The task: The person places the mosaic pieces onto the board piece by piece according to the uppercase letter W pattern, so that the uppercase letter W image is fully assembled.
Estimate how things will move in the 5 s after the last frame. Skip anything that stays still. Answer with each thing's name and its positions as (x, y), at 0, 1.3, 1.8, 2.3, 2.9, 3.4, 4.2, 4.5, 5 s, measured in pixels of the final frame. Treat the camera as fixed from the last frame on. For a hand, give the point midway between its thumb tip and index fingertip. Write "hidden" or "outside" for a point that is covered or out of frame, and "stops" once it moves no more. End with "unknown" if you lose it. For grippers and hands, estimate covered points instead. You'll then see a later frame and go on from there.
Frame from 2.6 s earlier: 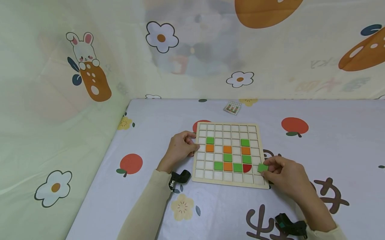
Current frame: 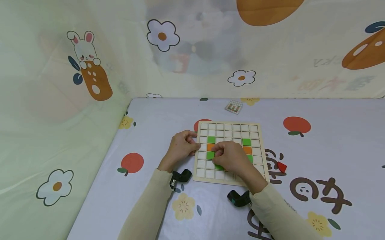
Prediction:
red quarter-circle tile: (282, 167) (282, 167) (282, 167) (282, 167) (281, 166) (271, 163) (242, 163) (229, 164) (218, 165)
right hand: (218, 155) (217, 154) (242, 151) (286, 163) (283, 167) (274, 163) (246, 162) (235, 165) (224, 166)

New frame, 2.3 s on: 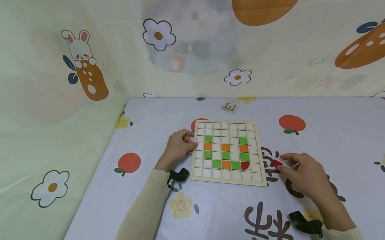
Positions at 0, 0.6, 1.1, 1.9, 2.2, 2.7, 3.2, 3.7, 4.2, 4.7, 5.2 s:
red quarter-circle tile: (277, 164) (277, 164) (267, 162) (239, 161) (226, 163) (215, 163) (209, 163) stops
right hand: (282, 161) (278, 165) (270, 161) (243, 161) (232, 164) (221, 164) (215, 164) stops

